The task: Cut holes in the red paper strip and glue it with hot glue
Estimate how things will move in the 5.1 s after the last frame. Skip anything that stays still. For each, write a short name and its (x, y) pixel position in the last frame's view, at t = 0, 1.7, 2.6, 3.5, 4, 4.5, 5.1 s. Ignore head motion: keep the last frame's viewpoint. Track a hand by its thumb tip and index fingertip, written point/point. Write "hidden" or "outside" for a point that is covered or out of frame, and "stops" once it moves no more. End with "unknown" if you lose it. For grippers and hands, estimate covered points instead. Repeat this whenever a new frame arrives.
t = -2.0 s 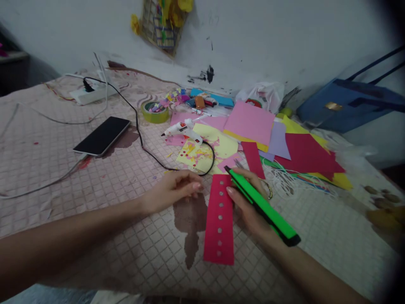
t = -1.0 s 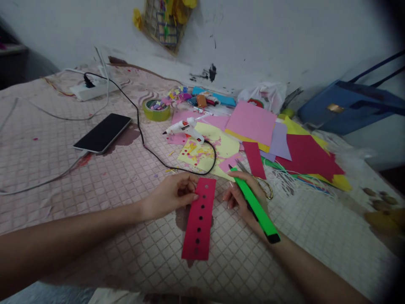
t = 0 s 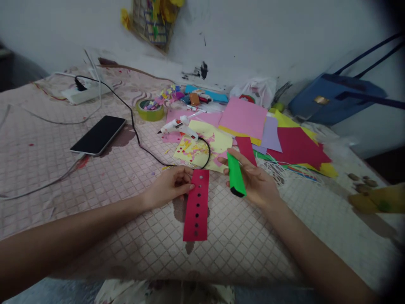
red paper strip with punched holes: (197, 205) (196, 204) (197, 193) (192, 184) (192, 184) (195, 174) (193, 179)
green hole punch: (235, 174) (267, 135) (269, 146) stops
left hand: (197, 188)/(196, 179) (198, 185)/(194, 178) (197, 178)/(199, 179) (193, 185)/(196, 181) (187, 171)/(200, 181) (191, 191)/(197, 170) (191, 191)/(195, 175)
right hand: (241, 169)/(230, 151) (264, 144)/(264, 130) (208, 170)/(208, 163) (218, 163)/(217, 169) (216, 167)/(218, 171) (212, 178)/(215, 168) (209, 179)/(214, 180)

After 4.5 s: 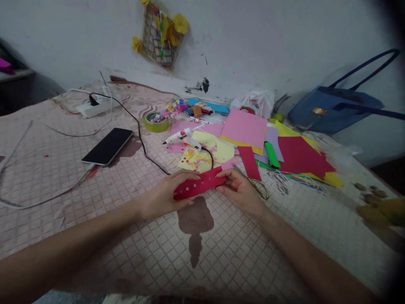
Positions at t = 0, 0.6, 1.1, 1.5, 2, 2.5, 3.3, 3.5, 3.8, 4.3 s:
red paper strip with punched holes: (199, 184) (197, 189) (200, 193) (198, 197) (197, 200) (180, 182) (168, 191) (168, 192) (166, 193) (164, 185)
white hot glue gun: (182, 135) (182, 135) (182, 135) (182, 135) (182, 135) (182, 135) (182, 135) (182, 137) (189, 128) (221, 169)
left hand: (195, 202)/(201, 180) (195, 201)/(199, 185) (194, 199)/(196, 190) (193, 204)/(195, 198) (191, 206)/(193, 202) (175, 190)/(175, 192) (165, 185)/(170, 189) (161, 186)/(171, 189) (160, 186)/(170, 182) (162, 179)/(167, 173)
right hand: (216, 188)/(219, 178) (213, 189)/(218, 190) (211, 193)/(213, 188) (209, 195)/(211, 195) (209, 196)/(207, 199) (203, 157)/(203, 152) (194, 147)/(198, 155) (187, 146)/(193, 142) (189, 135)/(193, 136) (218, 182)/(219, 172)

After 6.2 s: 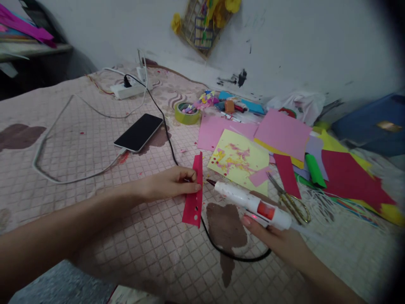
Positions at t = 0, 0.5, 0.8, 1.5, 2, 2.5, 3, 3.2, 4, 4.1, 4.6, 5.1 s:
red paper strip with punched holes: (195, 191) (190, 185) (189, 184) (192, 183) stops
white hot glue gun: (252, 204) (258, 204) (259, 205) (242, 222) (237, 224) (246, 209) (256, 197) (255, 199) (259, 186) (259, 186) (248, 200) (231, 221)
left hand: (206, 191)/(194, 192) (205, 176)/(198, 183) (203, 179)/(200, 176) (205, 179)/(201, 179) (206, 180)/(201, 180) (204, 180)/(200, 179) (203, 178)/(199, 177) (202, 179)/(201, 177) (198, 180)/(200, 178) (199, 180)/(201, 178) (201, 179)/(202, 179) (202, 180)/(202, 179)
right hand: (241, 213)/(252, 226) (242, 212)/(255, 225) (244, 214)/(256, 228) (227, 226)/(238, 234) (223, 228)/(234, 237) (233, 215)/(242, 228) (240, 206)/(241, 212) (239, 206)/(237, 209) (244, 195)/(250, 211) (245, 194)/(250, 211) (233, 210)/(235, 218) (218, 226)/(225, 237)

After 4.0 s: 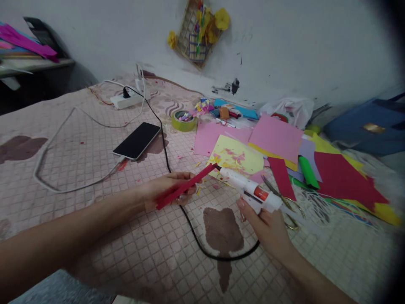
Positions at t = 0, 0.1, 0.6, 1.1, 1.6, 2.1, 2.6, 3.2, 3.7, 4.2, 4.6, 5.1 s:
red paper strip with punched holes: (187, 186) (187, 186) (188, 186) (188, 186) (188, 186) (188, 185) (187, 184) (185, 184) (185, 184) (186, 186) (190, 195) (191, 197)
white hot glue gun: (251, 189) (251, 189) (241, 203) (225, 223) (212, 241) (234, 210) (248, 196) (250, 172) (218, 140) stops
left hand: (195, 185)/(197, 183) (195, 185)/(197, 183) (197, 184)/(198, 184) (199, 185)/(199, 184) (197, 185)/(197, 185) (196, 185)/(198, 183) (196, 182)/(197, 182) (195, 181)/(195, 182) (194, 182)/(192, 180) (198, 184)/(193, 185) (203, 190)/(198, 190) (204, 192)/(200, 195)
right hand: (239, 198)/(245, 214) (239, 198)/(245, 214) (229, 213)/(231, 221) (214, 229)/(221, 240) (204, 244)/(207, 249) (223, 217)/(227, 228) (235, 205)/(239, 216) (239, 180)/(241, 193) (216, 149)/(219, 148) (231, 154)/(230, 149) (216, 217)/(203, 207) (213, 212)/(200, 202)

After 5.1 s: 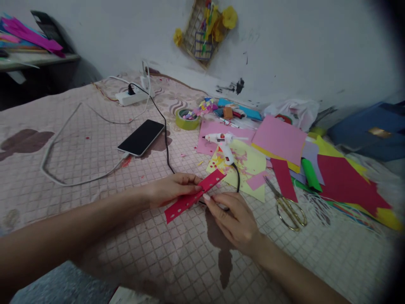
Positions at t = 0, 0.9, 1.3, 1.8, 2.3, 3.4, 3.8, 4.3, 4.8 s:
red paper strip with punched holes: (194, 194) (194, 197) (192, 192) (192, 194) (192, 194) (196, 200) (196, 201) stops
left hand: (207, 191)/(202, 193) (204, 185)/(204, 189) (205, 182)/(204, 189) (207, 186)/(205, 191) (204, 190)/(205, 190) (210, 198)/(212, 199) (207, 201)/(209, 200) (209, 201)/(209, 201) (212, 202)/(210, 203)
right hand: (216, 210)/(204, 200) (213, 204)/(201, 198) (213, 204)/(200, 196) (212, 201)/(200, 194) (213, 202)/(199, 194) (213, 192)/(214, 189) (212, 192)/(215, 191) (208, 190)/(213, 191) (210, 189)/(216, 193)

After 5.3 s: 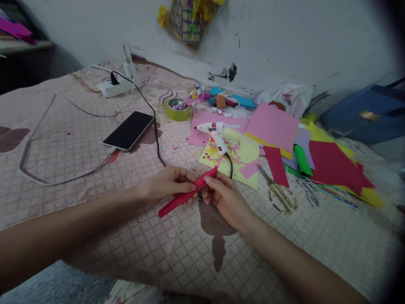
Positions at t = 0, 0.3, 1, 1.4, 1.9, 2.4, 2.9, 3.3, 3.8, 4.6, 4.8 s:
red paper strip with punched holes: (189, 191) (189, 192) (188, 192) (186, 192) (186, 193) (191, 192) (192, 184) (192, 176) (194, 178) (196, 177) (198, 176)
left hand: (201, 190)/(199, 190) (201, 191)/(198, 189) (204, 189)/(196, 193) (204, 189)/(194, 193) (204, 191)/(194, 193) (203, 190)/(200, 194) (200, 183)/(200, 186) (198, 174)/(195, 175) (201, 177)/(197, 176) (199, 176)/(201, 176) (199, 182)/(204, 176)
right hand: (202, 177)/(204, 181) (202, 177)/(205, 182) (205, 175)/(207, 182) (214, 168)/(210, 180) (213, 170)/(215, 176) (205, 177)/(209, 181) (201, 181)/(201, 180) (195, 186)/(199, 182) (192, 188)/(199, 179) (194, 185)/(199, 180) (196, 184)/(199, 180)

